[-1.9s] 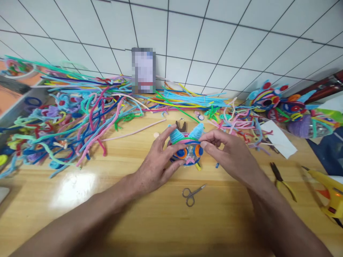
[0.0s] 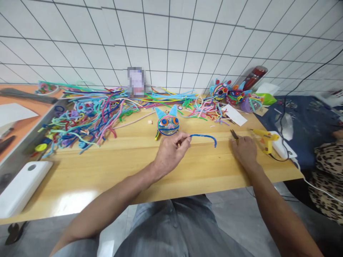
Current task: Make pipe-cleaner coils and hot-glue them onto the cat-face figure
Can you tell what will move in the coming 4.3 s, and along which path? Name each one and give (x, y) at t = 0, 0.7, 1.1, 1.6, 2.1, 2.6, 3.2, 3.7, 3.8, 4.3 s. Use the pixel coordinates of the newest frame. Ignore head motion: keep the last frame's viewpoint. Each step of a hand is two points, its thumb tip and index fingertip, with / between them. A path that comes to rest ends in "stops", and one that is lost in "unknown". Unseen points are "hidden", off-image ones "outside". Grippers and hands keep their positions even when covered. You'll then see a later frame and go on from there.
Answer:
long blue pipe cleaner: (205, 136) (199, 117) (205, 116) (196, 111) (201, 120) (206, 125) (220, 144) (210, 140) (213, 130) (217, 134)
yellow-handled pliers: (235, 136) (198, 143) (189, 125) (186, 125) (186, 122) (190, 126) (206, 148) (201, 144) (202, 144) (205, 148)
left hand: (189, 139)/(191, 144) (181, 122)/(185, 124) (178, 121)/(182, 126) (172, 118)/(175, 123) (178, 122)/(179, 129) (183, 128)/(185, 134) (201, 147)/(202, 155) (196, 143)/(194, 151) (196, 144)/(195, 152) (198, 147)/(196, 156)
right hand: (233, 140)/(234, 139) (205, 146)/(193, 147) (190, 130)/(184, 127) (186, 131)/(181, 126) (187, 129)/(182, 125) (191, 133)/(187, 132) (208, 152)/(204, 154) (203, 148)/(201, 150) (203, 148)/(200, 152) (205, 150)/(202, 154)

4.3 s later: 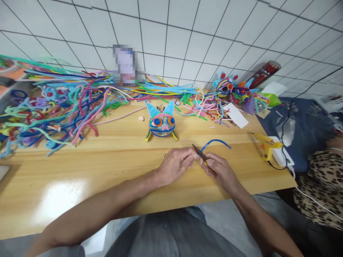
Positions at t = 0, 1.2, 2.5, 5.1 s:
short blue pipe-cleaner piece: hidden (200, 159) (192, 155) (191, 202)
yellow-handled pliers: (202, 156) (209, 140) (217, 135) (217, 135)
left hand: (193, 155)/(191, 165) (195, 158)/(191, 167) (191, 157)/(190, 162) (186, 200)/(196, 202)
right hand: (201, 157)/(197, 162) (212, 146)/(208, 152) (283, 173)/(284, 173) (169, 212)/(167, 208)

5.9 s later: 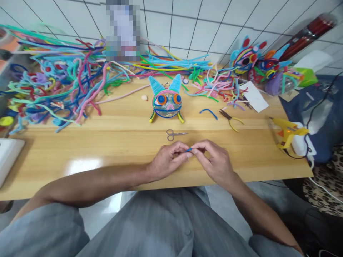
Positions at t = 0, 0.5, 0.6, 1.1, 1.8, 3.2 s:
short blue pipe-cleaner piece: (189, 150) (196, 157) (196, 152) (177, 134) (162, 130) (163, 126)
yellow hot glue gun: (289, 131) (289, 131) (289, 131) (289, 131) (289, 131) (232, 96)
left hand: (192, 155)/(189, 154) (195, 160)/(191, 162) (194, 156)/(191, 159) (173, 138)/(170, 142) (163, 135)/(163, 130) (162, 134)/(164, 136)
right hand: (194, 149)/(192, 151) (200, 157)/(200, 157) (199, 154)/(198, 155) (190, 128)/(190, 129) (214, 109)/(213, 113) (221, 103)/(220, 103)

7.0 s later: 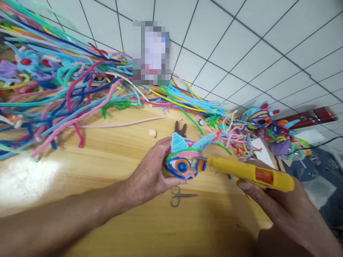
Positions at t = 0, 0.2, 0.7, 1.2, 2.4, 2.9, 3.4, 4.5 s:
short blue pipe-cleaner piece: (168, 190) (168, 190) (168, 190) (168, 190) (168, 190) (168, 190) (165, 191) (203, 164)
yellow hot glue gun: (255, 175) (254, 175) (304, 174) (312, 192) (290, 202) stops
left hand: (187, 184)/(182, 143) (186, 183)/(181, 143) (186, 181)/(179, 141) (183, 176)/(175, 144) (186, 181)/(178, 144) (186, 180)/(178, 143) stops
right hand: (238, 181)/(243, 188) (236, 178)/(244, 185) (276, 175)/(266, 168) (301, 189)/(293, 191) (296, 219)/(293, 210) (226, 171)/(225, 169) (173, 185)/(165, 181) (212, 156)/(202, 156)

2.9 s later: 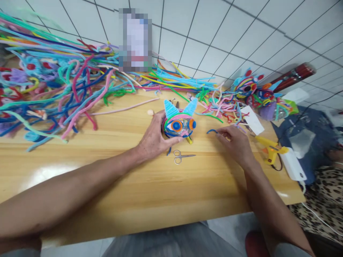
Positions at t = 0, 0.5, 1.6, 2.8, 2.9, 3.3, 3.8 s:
short blue pipe-cleaner piece: (169, 151) (168, 152) (189, 116) (181, 116) (181, 116) (181, 116) (185, 118)
right hand: (217, 133)/(217, 132) (174, 149)/(168, 148) (197, 112)/(190, 113) (193, 117)/(181, 116) (193, 117)/(180, 116) (194, 119)/(182, 117) (196, 119)/(195, 120)

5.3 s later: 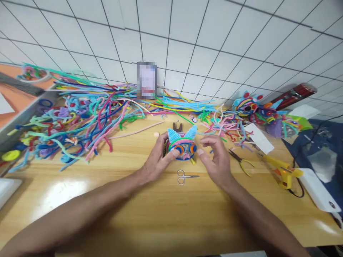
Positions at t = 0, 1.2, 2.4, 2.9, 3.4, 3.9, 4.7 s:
left hand: (179, 151)/(177, 136) (181, 141)/(179, 136) (180, 141)/(178, 137) (181, 143)/(178, 136) (182, 145)/(177, 135) stops
right hand: (199, 148)/(200, 142) (186, 156)/(189, 145) (186, 157)/(187, 145) (188, 155)/(188, 146) (195, 151)/(192, 148) (189, 156)/(187, 148) (187, 157)/(187, 152)

